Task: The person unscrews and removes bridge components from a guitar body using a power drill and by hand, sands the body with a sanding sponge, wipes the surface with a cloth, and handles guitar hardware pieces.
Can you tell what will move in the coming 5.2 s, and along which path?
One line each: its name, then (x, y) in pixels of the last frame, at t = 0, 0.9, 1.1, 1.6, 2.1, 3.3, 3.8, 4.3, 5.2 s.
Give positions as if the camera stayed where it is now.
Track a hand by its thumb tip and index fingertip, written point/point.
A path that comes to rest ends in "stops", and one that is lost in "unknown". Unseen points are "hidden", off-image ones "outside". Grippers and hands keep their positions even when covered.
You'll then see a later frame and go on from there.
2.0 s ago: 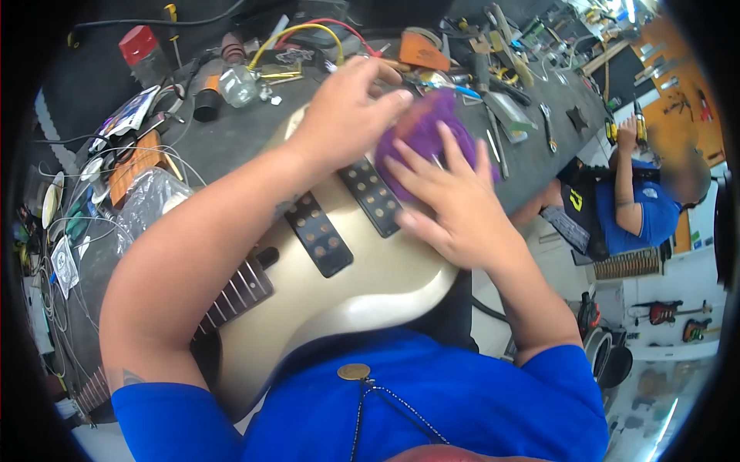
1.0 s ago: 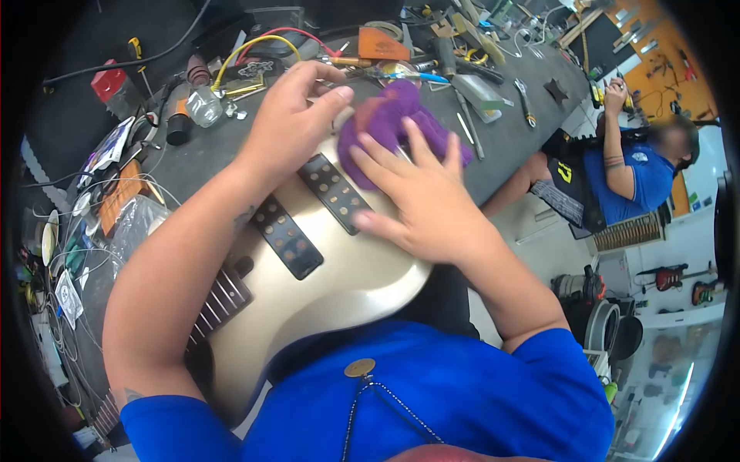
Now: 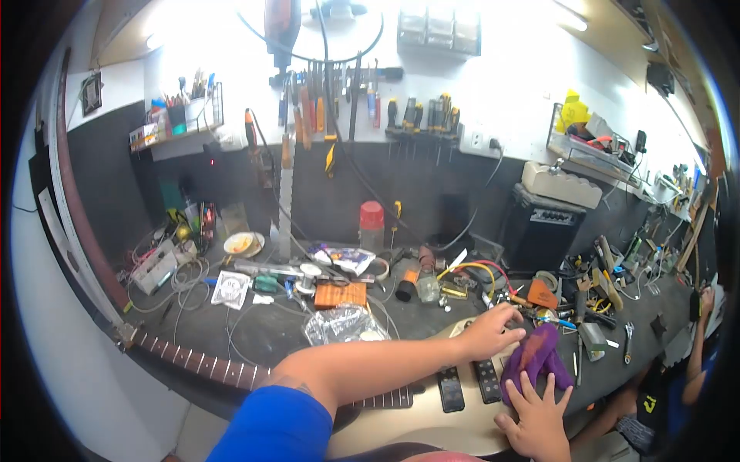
purple cloth: (536, 358) (536, 357) (538, 349) (538, 349) (539, 348) (596, 347) stops
right hand: (495, 419)/(511, 385) (497, 412)/(523, 377) (493, 387)/(515, 354) (492, 382)/(513, 353) (493, 387)/(516, 355) (554, 348)/(558, 346) (556, 350)/(559, 339) (553, 348)/(556, 343) (524, 342)/(527, 332)

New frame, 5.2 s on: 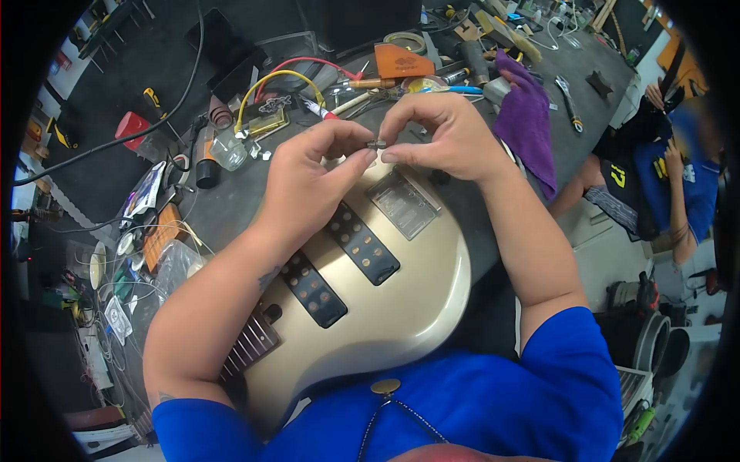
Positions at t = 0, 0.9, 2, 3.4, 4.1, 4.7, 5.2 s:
small metal bridge saddle: (377, 144) (377, 149) (374, 147) (353, 134) hidden hidden hidden
left hand: (368, 158)/(366, 139) (372, 161)/(368, 143) (367, 164)/(365, 155) (353, 140)/(360, 131) (378, 164)/(375, 151) stops
right hand: (390, 157)/(386, 140) (389, 163)/(386, 142) (385, 159)/(377, 136) (447, 68)/(439, 67) (418, 86)/(428, 98) (109, 9)/outside (122, 50)/(131, 40)

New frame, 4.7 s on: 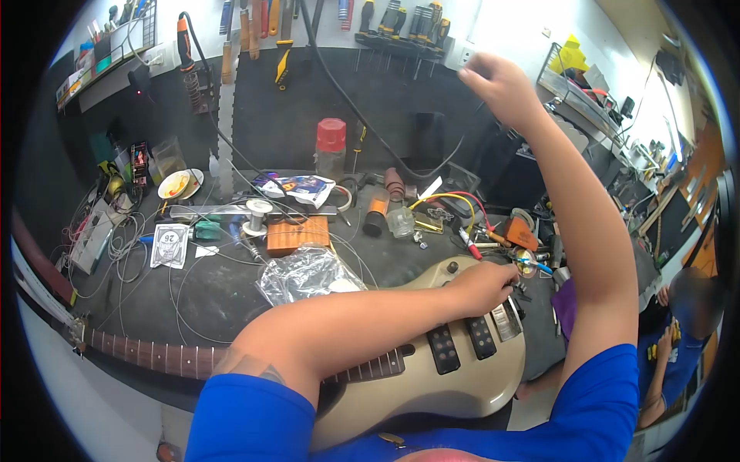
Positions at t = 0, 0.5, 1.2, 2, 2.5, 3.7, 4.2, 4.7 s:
left hand: (510, 290)/(511, 280) (509, 292)/(510, 282) (505, 291)/(509, 284) (502, 296)/(507, 290) (503, 297)/(508, 290) (503, 296)/(509, 290) (505, 284)/(509, 279) (504, 265)/(507, 261)
right hand: (462, 71)/(469, 73) (411, 90)/(413, 87) (496, 189)/(494, 195) (534, 229)/(537, 224) (529, 233)/(534, 220) (518, 243)/(523, 221) (527, 235)/(533, 217) (533, 244)/(534, 240)

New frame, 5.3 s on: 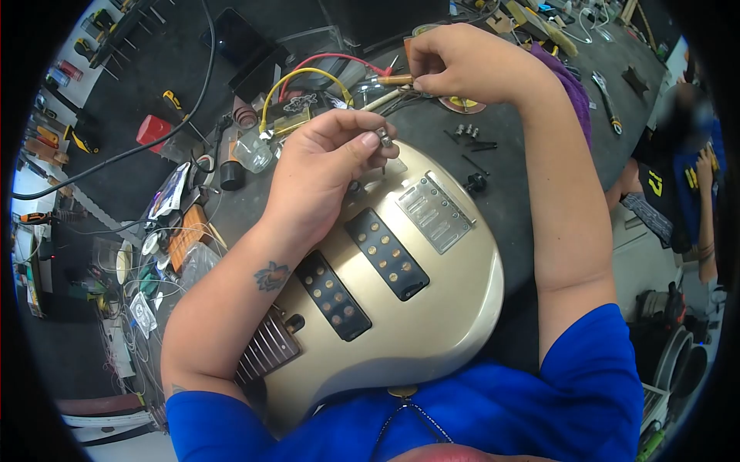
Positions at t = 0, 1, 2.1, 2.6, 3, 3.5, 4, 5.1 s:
purple cloth: (570, 90) (570, 90) (560, 100) (433, 125) (557, 36) (594, 54) stops
small metal bridge saddle: (384, 137) (380, 132) (377, 124) (351, 122) (380, 129) (368, 124) hidden (347, 115)
grey-green sanding sponge: hidden hidden (545, 84) (545, 84) (545, 84) (451, 41) (193, 113) (304, 54)
left hand: (373, 135)/(382, 122) (370, 138)/(379, 118) (370, 132)/(373, 114) (338, 122)/(341, 108) (368, 131)/(370, 116) (353, 123)/(354, 109) (327, 119)/(327, 107) (329, 120)/(328, 106)
right hand: (422, 84)/(427, 77) (403, 112)/(399, 95) (550, 48)/(561, 53) (358, 90)/(362, 74) (587, 5)/(609, 13) (453, 93)/(439, 25) (376, 140)/(321, 46) (404, 122)/(339, 48)

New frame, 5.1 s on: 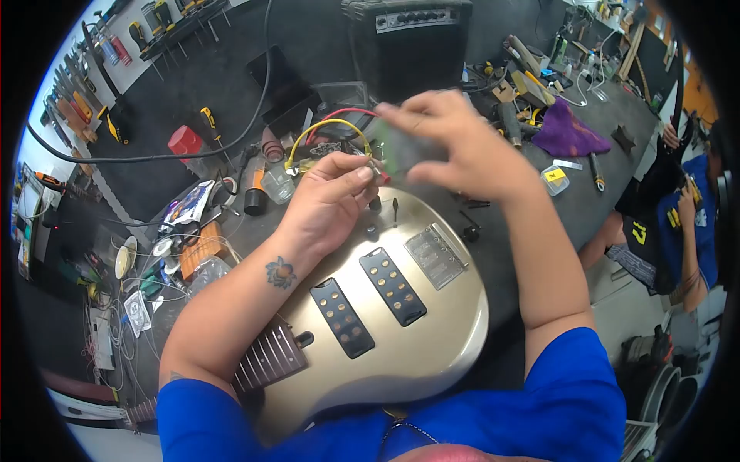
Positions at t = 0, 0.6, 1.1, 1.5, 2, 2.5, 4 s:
grey-green sanding sponge: (407, 148) (416, 139) (434, 128) (418, 137) (407, 154) (412, 159) (407, 149)
right hand: (419, 180)/(380, 115) (424, 173)/(384, 114) (440, 152)/(406, 103) (424, 164)/(390, 107) (420, 174)/(376, 129) (420, 184)/(372, 144) (431, 170)/(388, 119)

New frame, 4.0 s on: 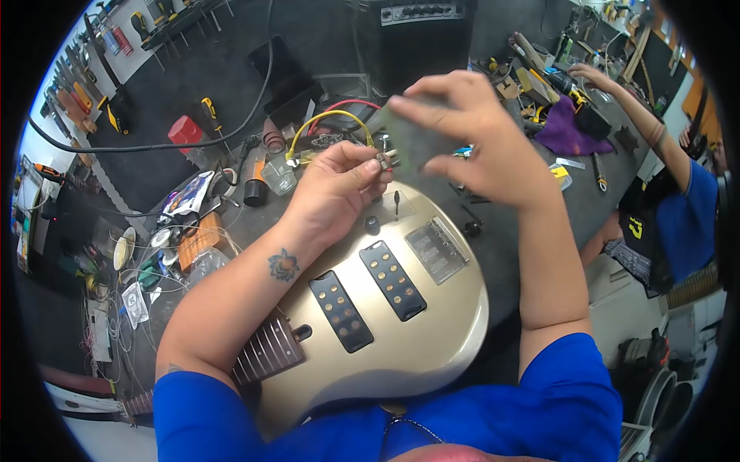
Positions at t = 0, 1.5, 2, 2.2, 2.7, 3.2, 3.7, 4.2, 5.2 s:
small metal bridge saddle: (383, 161) (377, 157) hidden hidden hidden hidden hidden hidden (352, 251)
grey-green sanding sponge: (416, 136) (405, 140) (397, 152) (388, 165) (390, 158) (389, 155) (389, 153) (393, 148) (394, 144)
right hand: (435, 163)/(393, 109) (420, 169)/(386, 110) (428, 173)/(379, 127) (419, 190)/(362, 153) (418, 184)/(364, 145) (415, 180)/(364, 138) (414, 181)/(363, 135) (414, 178)/(368, 133) (414, 163)/(377, 121)

